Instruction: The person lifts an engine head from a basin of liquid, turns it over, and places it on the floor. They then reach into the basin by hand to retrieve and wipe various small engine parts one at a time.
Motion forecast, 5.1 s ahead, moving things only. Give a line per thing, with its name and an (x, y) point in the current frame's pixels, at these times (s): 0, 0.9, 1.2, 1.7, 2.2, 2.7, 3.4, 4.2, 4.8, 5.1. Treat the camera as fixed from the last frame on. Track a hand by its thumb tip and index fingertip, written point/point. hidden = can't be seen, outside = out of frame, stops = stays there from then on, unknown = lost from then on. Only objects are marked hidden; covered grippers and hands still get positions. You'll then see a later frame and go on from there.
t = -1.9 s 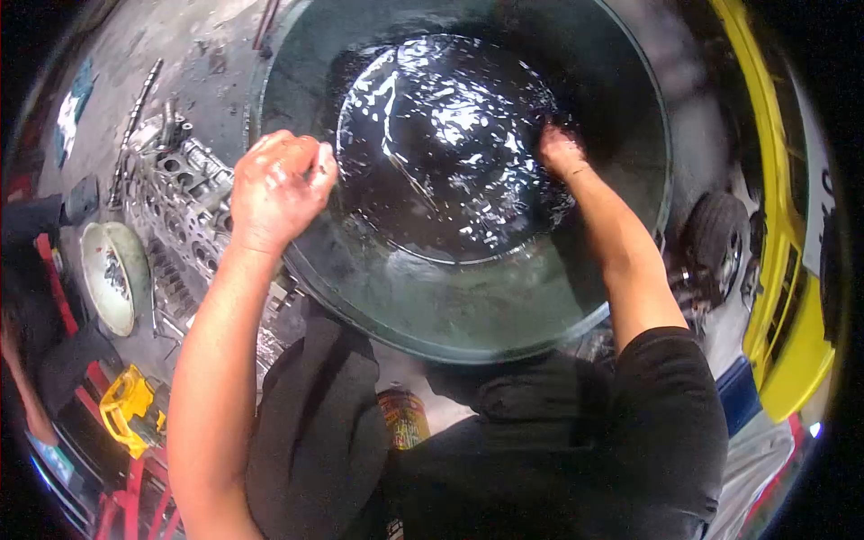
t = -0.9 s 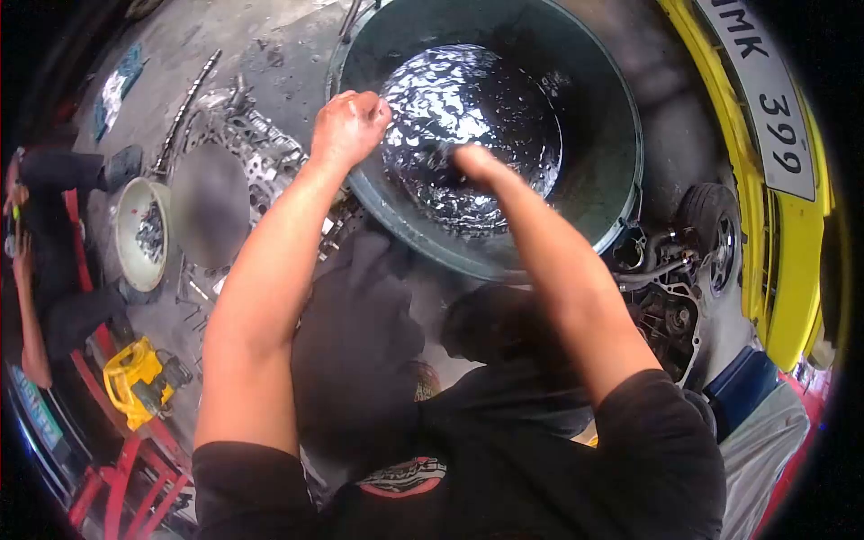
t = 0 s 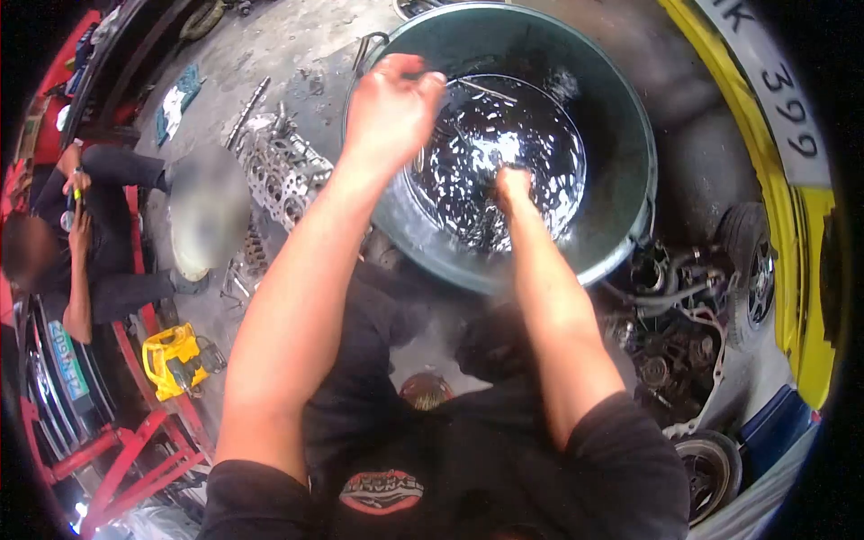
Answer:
small dark engine part: hidden hidden (484, 179) (500, 167) (522, 194) (519, 206) hidden hidden hidden hidden
left hand: (436, 79)/(419, 67) (489, 180)/(492, 168) (452, 177)/(447, 155) (454, 158)/(445, 133) (451, 199)/(432, 168) (434, 199)/(415, 167) (325, 87)/(312, 75) (414, 106)/(407, 109) (458, 101)/(440, 105) (452, 99)/(438, 103)
right hand: (497, 163)/(495, 174) (496, 160)/(473, 184) (493, 176)/(482, 186) (508, 170)/(501, 175) (519, 161)/(514, 171) (515, 167)/(514, 185) (499, 137)/(499, 164) (441, 209)/(433, 192) (511, 113)/(517, 92) (538, 136)/(548, 139)

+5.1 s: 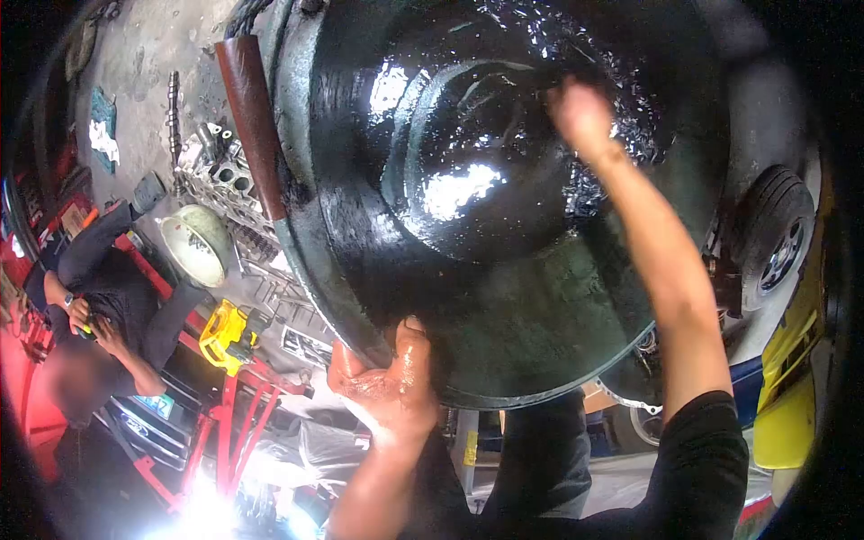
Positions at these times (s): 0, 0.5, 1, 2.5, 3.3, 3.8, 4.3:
large green plastic basin: (499, 148) (504, 122) (513, 126) (532, 121) (546, 138) (490, 165) (394, 214)
left hand: (403, 322)/(388, 322) (405, 299)/(373, 285) (419, 309)/(393, 320) (438, 337)/(393, 310) (454, 307)/(434, 296) (338, 377)/(309, 338) (288, 370)/(268, 356)
right hand: (548, 94)/(564, 93) (399, 107)/(384, 58) (529, 43)/(551, 18) (555, 75)/(575, 70) (482, 242)/(453, 217) (555, 211)/(551, 169) (527, 164)/(528, 162)

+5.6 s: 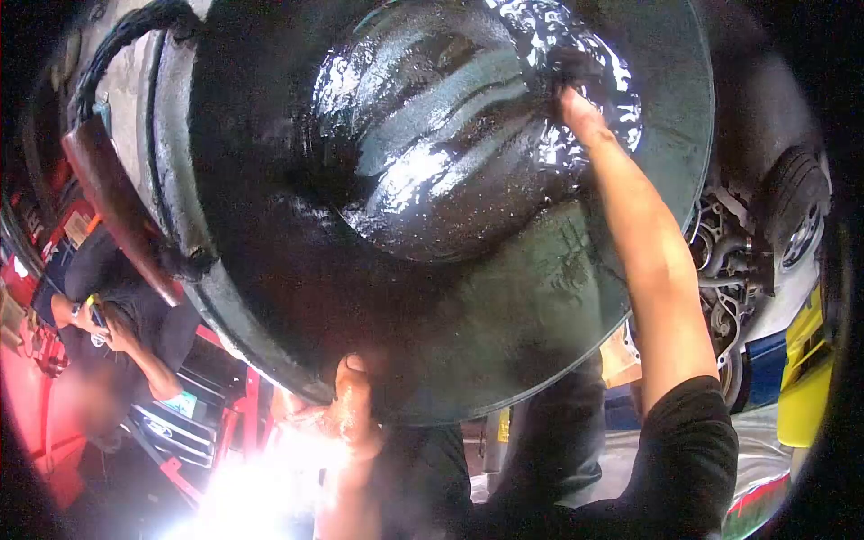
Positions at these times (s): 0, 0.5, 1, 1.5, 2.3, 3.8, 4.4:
large green plastic basin: (452, 148) (479, 128) (473, 122) (512, 178) (493, 192) (464, 166) (462, 257)
left hand: (354, 354)/(332, 355) (345, 365)/(327, 371) (349, 380)/(318, 366) (363, 360)/(334, 354) (395, 378)/(354, 352) (349, 354)/(327, 353) (404, 358)/(391, 357)
right hand: (549, 105)/(552, 88) (463, 106)/(469, 79) (439, 25)/outside (549, 124)/(560, 110) (446, 211)/(440, 169) (482, 52)/(500, 16) (571, 159)/(568, 140)

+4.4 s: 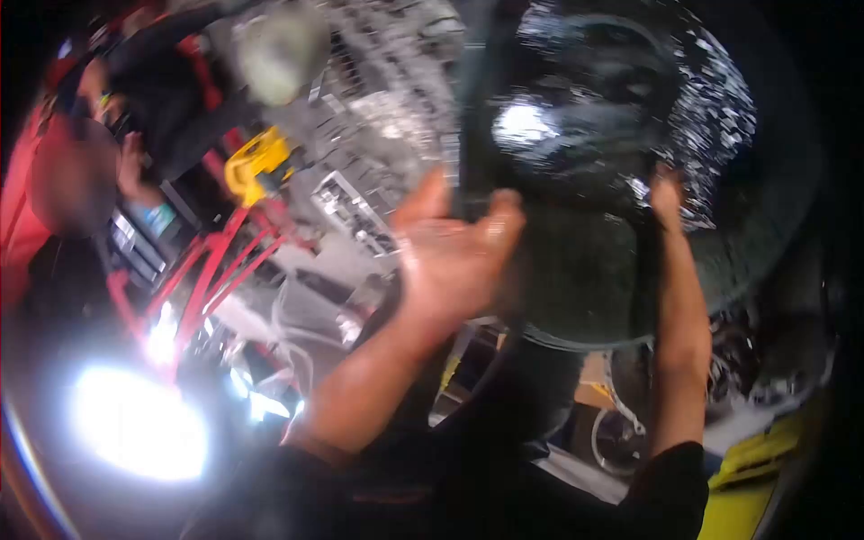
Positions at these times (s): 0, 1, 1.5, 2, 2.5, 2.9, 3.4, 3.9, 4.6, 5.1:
large green plastic basin: (628, 135) (630, 126) (640, 147) (626, 147) (657, 123) (647, 121) (634, 130) (629, 143) (632, 117) (622, 103)
left hand: (508, 199)/(495, 191) (477, 196)/(447, 170) (482, 205)/(459, 175) (488, 210)/(462, 202) (524, 233)/(507, 228) (505, 215)/(481, 213) (477, 170)/(463, 141) (478, 185)/(457, 154) (477, 180)/(448, 150) (491, 188)/(461, 158)
right hand: (649, 174)/(656, 159) (645, 161)/(651, 177) (573, 265)/(580, 258) (665, 231)/(679, 214) (644, 247)/(654, 240) (654, 250)/(665, 254) (682, 250)/(689, 209) (725, 225)/(738, 193) (697, 181)/(697, 180) (699, 35)/outside

